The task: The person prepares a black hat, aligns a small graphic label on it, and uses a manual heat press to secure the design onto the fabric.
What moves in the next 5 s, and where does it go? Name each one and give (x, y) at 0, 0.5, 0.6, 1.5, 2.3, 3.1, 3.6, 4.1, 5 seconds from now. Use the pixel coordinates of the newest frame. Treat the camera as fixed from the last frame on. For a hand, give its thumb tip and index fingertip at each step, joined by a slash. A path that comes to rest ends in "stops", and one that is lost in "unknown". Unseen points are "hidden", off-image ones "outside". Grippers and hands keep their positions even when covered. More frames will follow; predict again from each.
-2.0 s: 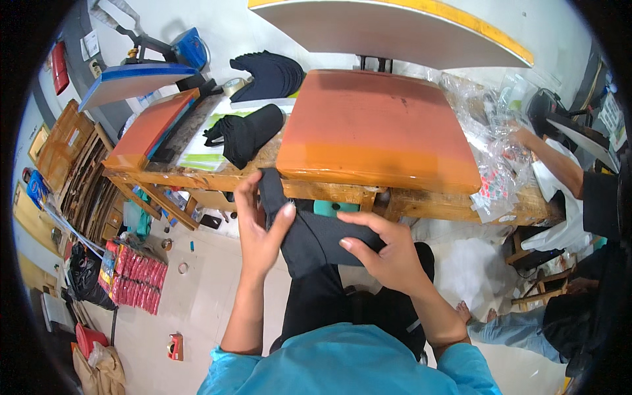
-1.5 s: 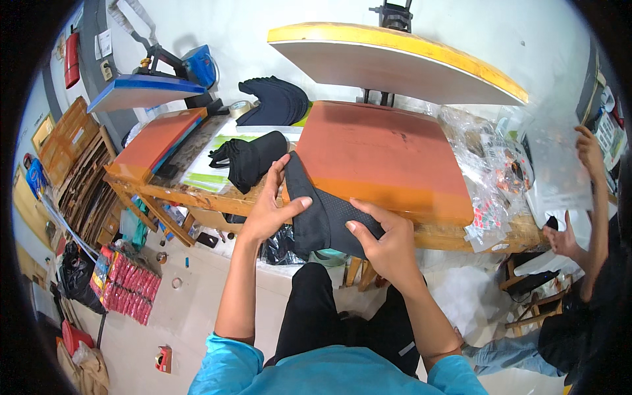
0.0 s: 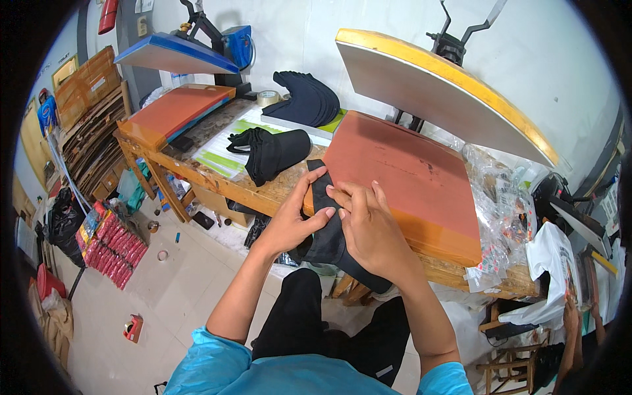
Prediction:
small red and green graphic label: hidden hidden hidden hidden hidden hidden hidden (523, 212) (326, 191)
left hand: (332, 212)/(323, 169) (332, 212)/(323, 169) (331, 213)/(318, 167) (322, 216)/(316, 160) stops
right hand: (344, 212)/(340, 192) (344, 222)/(336, 199) (346, 222)/(338, 201) (387, 252)/(392, 217) (459, 278)/(473, 264) (489, 250)/(485, 246) (497, 240)/(501, 242) (521, 215)/(524, 212) (324, 187)/(331, 176)

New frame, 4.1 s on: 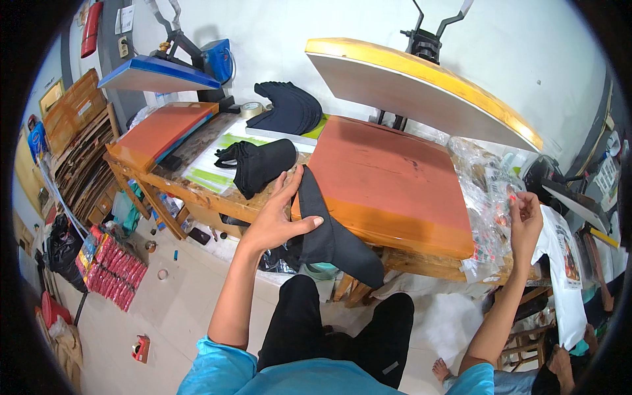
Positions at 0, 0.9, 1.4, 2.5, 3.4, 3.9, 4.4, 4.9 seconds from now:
black visor hat: (332, 237) (332, 239) (331, 239) (323, 245) (321, 247) (320, 247) (321, 246) (327, 242)
small red and green graphic label: (513, 198) (314, 198) (313, 199) (309, 201) stops
left hand: (319, 224)/(301, 167) (321, 223)/(303, 169) (319, 223)/(301, 170) (310, 210)/(299, 175) (312, 217)/(290, 180) (312, 220)/(295, 181) (313, 224)/(300, 176) (315, 224)/(300, 175)
right hand: (512, 202)/(515, 199) (310, 195)/(317, 184) (313, 195)/(315, 184) (325, 222)/(320, 214) (320, 223)/(318, 211) (321, 224)/(318, 211) (321, 224)/(319, 211) (314, 216)/(304, 191)

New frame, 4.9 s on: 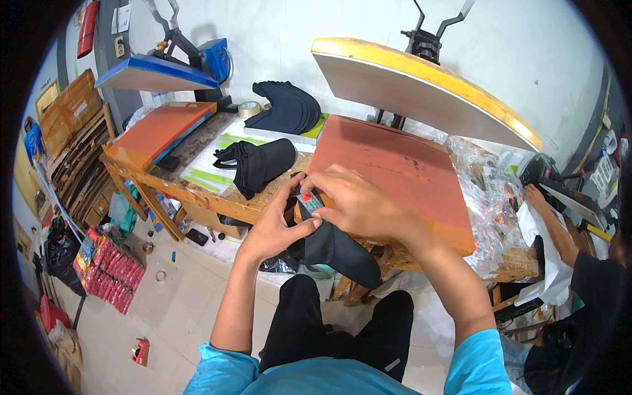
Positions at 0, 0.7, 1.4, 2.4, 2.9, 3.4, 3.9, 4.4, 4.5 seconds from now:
right hand: (318, 215)/(309, 191) (320, 220)/(313, 190) (318, 219)/(312, 183) (319, 218)/(312, 183) (319, 217)/(311, 183) (343, 193)/(332, 169) (333, 211)/(322, 180) (319, 213)/(308, 181) (319, 213)/(307, 181)

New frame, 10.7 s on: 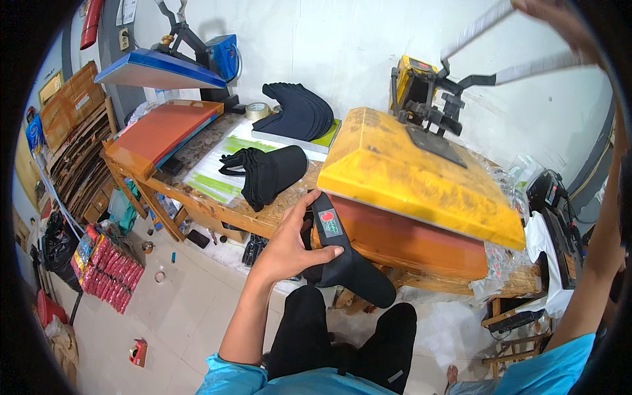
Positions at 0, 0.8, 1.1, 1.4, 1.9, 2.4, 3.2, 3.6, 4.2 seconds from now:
black visor hat: (348, 265) (353, 265) (356, 267) (370, 298) stops
yellow heat press lid with lever handle: hidden (413, 193) (418, 195) (418, 201) (358, 186) (473, 218) (466, 220) (465, 224) (475, 225)
left hand: (342, 250)/(322, 192) (342, 249)/(317, 190) (344, 252)/(318, 192) (340, 213)/(309, 154) (527, 211)/(525, 207) (477, 188)/(470, 181) (438, 162)/(452, 154) (444, 170)/(453, 158) (466, 190)/(467, 180)

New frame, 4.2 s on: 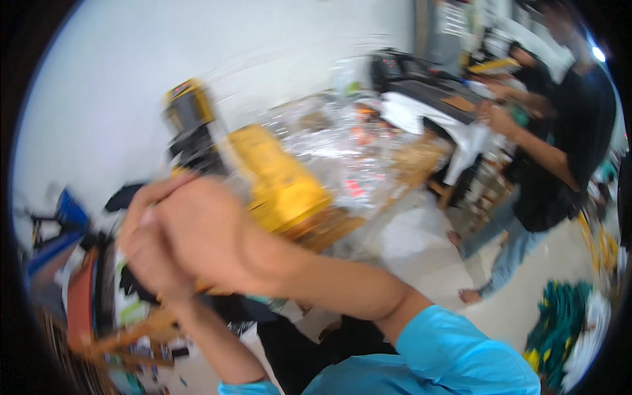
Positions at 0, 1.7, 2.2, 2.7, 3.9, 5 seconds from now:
black visor hat: (237, 308) (237, 278) (232, 288) (237, 281) (236, 288) (239, 289)
yellow heat press lid with lever handle: (267, 183) (194, 184) (168, 164) (139, 141) stops
left hand: (151, 207)/(180, 181) (210, 285)/(173, 266) (207, 290)/(170, 267) stops
right hand: (166, 228)/(177, 232) (110, 12)/outside unknown

